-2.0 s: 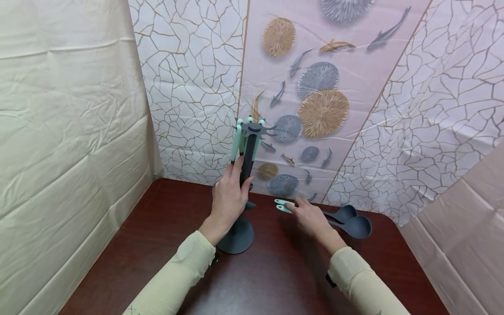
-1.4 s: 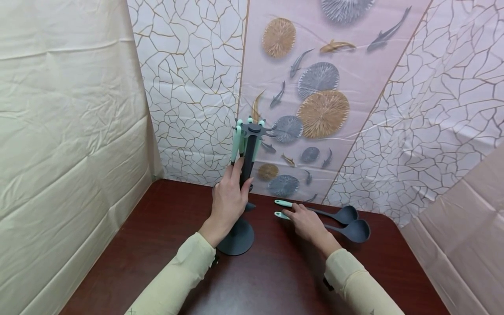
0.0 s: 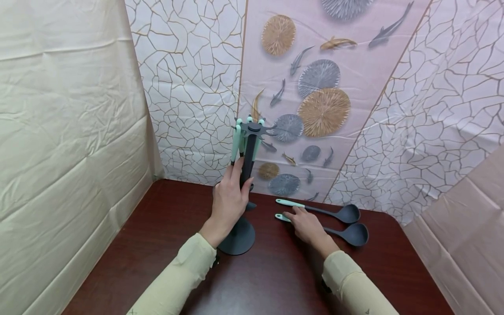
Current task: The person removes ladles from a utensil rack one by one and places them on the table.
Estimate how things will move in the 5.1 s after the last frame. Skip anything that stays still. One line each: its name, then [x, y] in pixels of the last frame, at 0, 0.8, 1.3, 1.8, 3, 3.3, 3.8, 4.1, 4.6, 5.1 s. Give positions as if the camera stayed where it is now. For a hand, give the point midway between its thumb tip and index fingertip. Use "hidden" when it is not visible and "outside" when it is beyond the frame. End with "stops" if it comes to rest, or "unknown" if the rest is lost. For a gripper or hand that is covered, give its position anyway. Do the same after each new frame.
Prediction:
gray ladle with mint handle: [328, 230] [326, 229] [326, 229] [326, 229] [310, 227] stops
left hand: [255, 167] [255, 167] [255, 167] [255, 168] [255, 175] [254, 178] [255, 183] stops
right hand: [292, 217] [291, 218] [292, 217] [291, 218] [290, 219] [289, 218] [279, 191] [275, 178] [275, 160] [281, 149]

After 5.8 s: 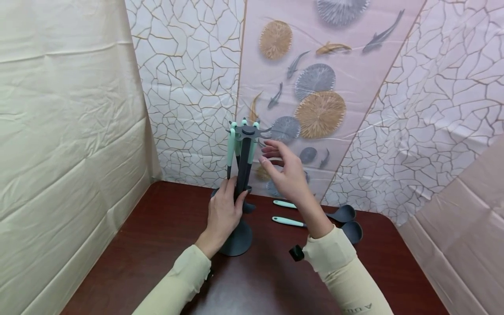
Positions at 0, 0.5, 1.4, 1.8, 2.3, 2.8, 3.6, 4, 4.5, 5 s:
gray ladle with mint handle: [250, 163] [250, 165] [255, 175] [267, 177] [274, 179] [267, 179] stops

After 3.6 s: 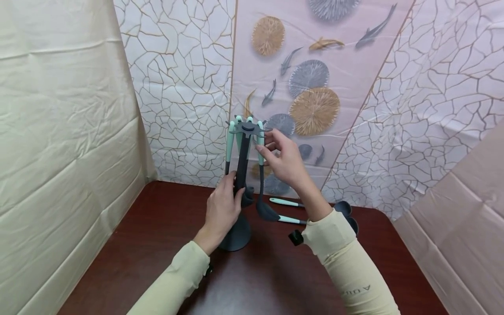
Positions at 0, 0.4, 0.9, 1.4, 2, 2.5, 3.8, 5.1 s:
gray ladle with mint handle: [261, 175] [264, 175] [263, 175] [263, 175] [265, 175] [267, 174] [274, 176] [289, 177]
right hand: [262, 143] [264, 142] [263, 142] [264, 140] [267, 137] [271, 136] [275, 142] [274, 151]

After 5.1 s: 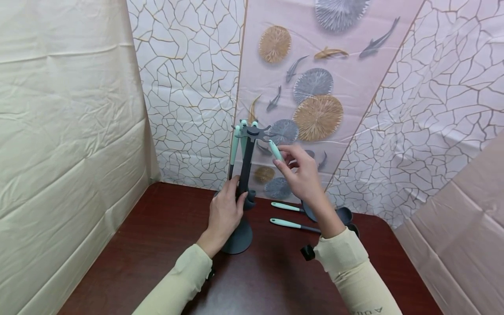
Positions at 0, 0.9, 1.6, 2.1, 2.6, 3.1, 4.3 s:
gray ladle with mint handle: [293, 181] [305, 194] [317, 207] [319, 211] [319, 216] [318, 221] [320, 236]
right hand: [279, 155] [277, 170] [277, 185] [277, 194] [277, 202] [276, 212] [281, 228]

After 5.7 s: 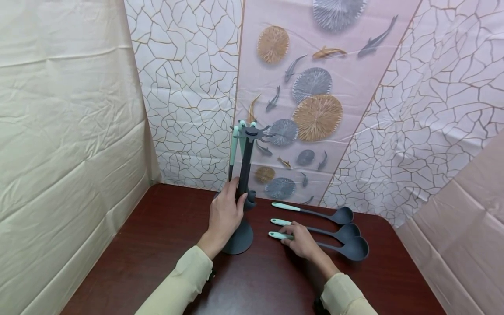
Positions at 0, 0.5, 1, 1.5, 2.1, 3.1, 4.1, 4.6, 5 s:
gray ladle with mint handle: [323, 245] [324, 248] [325, 249] [322, 254] stops
left hand: [249, 185] [249, 185] [249, 185] [248, 185] [249, 186] [249, 186] [249, 186] [250, 185] [251, 172]

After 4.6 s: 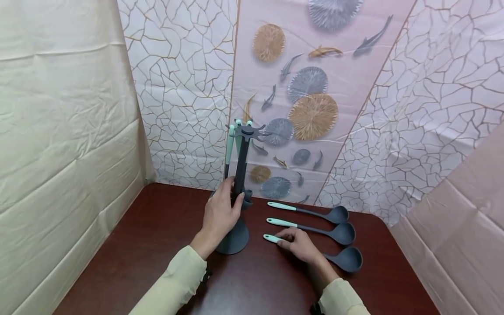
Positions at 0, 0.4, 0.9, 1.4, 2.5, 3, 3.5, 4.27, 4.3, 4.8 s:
gray ladle with mint handle: [318, 254] [282, 254] stops
dark gray utensil rack: [239, 184] [240, 182] [239, 182] [239, 182] [224, 181] stops
gray ladle with mint handle: [226, 172] [226, 172] [226, 172] [226, 172] [226, 172] [226, 172] [237, 185] stops
left hand: [245, 185] [247, 171] [249, 171] [248, 171] [235, 167] [236, 159] [239, 148] stops
right hand: [280, 238] [280, 238] [280, 233] [274, 206] [274, 154] [259, 144] [249, 142] [248, 146] stops

